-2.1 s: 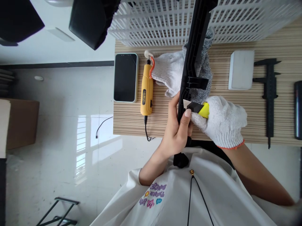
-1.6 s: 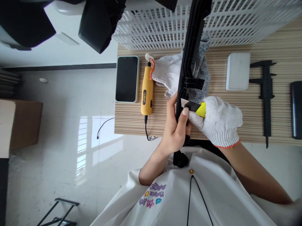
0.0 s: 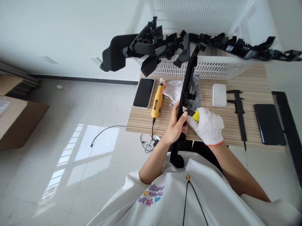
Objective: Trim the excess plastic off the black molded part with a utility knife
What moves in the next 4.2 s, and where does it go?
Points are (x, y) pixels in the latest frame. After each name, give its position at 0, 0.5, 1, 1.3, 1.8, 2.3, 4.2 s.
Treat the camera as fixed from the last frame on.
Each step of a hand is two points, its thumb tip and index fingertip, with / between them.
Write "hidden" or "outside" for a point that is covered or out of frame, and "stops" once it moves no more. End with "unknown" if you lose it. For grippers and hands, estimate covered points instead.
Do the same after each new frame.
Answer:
long black molded plastic part: (185, 93) (189, 93) (190, 96) (189, 96) (192, 94) (193, 95) (189, 95)
yellow utility knife: (196, 116) (206, 112) (212, 114) (206, 113) (202, 110) (205, 113) (189, 120)
left hand: (188, 112)/(184, 102) (193, 114)/(188, 103) (198, 119)/(188, 102) (202, 122)/(189, 101) (205, 123)/(192, 103) (196, 118)/(191, 104) (173, 107)/(188, 103)
right hand: (186, 115)/(198, 115) (192, 108)/(198, 106) (197, 109)/(197, 106) (191, 109)/(190, 104) (191, 106)/(189, 105) (193, 108)/(191, 108) (188, 125)/(188, 101)

